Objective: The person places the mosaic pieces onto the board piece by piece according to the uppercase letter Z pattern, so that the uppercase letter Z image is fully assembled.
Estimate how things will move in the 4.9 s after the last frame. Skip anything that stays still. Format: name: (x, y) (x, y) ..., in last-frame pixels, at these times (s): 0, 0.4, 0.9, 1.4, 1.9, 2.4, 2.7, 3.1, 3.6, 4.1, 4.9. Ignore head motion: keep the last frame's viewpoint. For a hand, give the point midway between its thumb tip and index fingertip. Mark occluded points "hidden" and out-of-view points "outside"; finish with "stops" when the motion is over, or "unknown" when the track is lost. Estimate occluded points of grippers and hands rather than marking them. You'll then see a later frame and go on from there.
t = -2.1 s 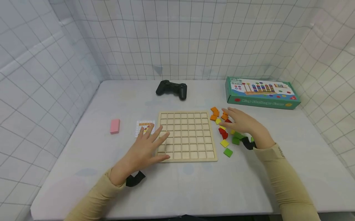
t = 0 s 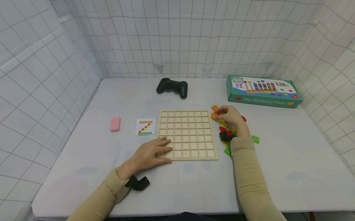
orange square tile: (214, 115) (216, 114) (210, 109) (186, 110) (172, 117) (171, 119) stops
right hand: (209, 115) (210, 115) (206, 108) (182, 108) (168, 114) (166, 116) (168, 114) (183, 103) (202, 102) (208, 104) (209, 109)

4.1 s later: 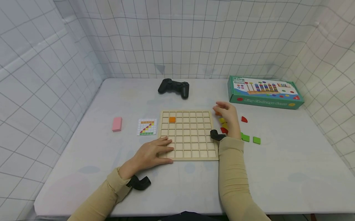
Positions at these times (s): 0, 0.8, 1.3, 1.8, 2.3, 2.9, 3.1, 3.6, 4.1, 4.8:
orange square tile: (218, 113) (218, 113) (218, 112) (216, 111) (198, 106) (180, 115) (179, 118) stops
right hand: (210, 105) (210, 110) (211, 111) (209, 112) (194, 104) (175, 112) (174, 115) (174, 115) (183, 105) (209, 97)

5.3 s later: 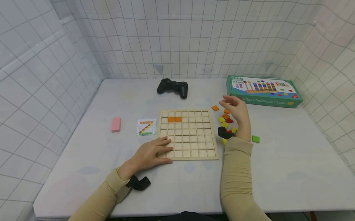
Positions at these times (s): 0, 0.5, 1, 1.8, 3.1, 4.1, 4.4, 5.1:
orange square tile: (226, 116) (226, 116) (226, 116) (225, 115) (226, 113) (193, 109) (187, 114) (185, 119)
right hand: (216, 99) (218, 105) (219, 110) (220, 114) (220, 112) (189, 107) (183, 111) (181, 113)

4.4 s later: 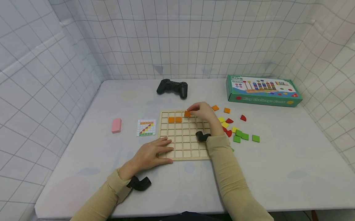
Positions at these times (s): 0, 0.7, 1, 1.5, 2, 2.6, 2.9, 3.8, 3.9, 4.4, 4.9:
orange square tile: (215, 108) (215, 108) (215, 108) (215, 108) (215, 108) (215, 108) (215, 108) (215, 108) (215, 108) (216, 107) (200, 105)
right hand: (183, 111) (181, 113) (187, 107) (198, 101) (206, 101) (207, 103) (207, 104) (209, 106) (209, 106) (209, 107) (197, 104)

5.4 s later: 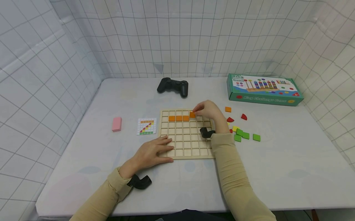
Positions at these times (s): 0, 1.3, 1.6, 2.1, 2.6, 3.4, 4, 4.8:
right hand: (189, 112) (200, 100) (212, 96) (222, 101) (222, 105) (222, 108) (223, 109) (222, 112)

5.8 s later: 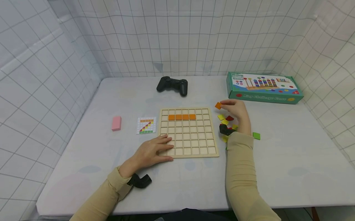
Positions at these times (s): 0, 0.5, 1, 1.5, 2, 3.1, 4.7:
orange square tile: (219, 106) (204, 109) (200, 115) stops
right hand: (215, 104) (201, 107) (196, 114) (197, 107) (205, 104) (216, 113) (212, 113)

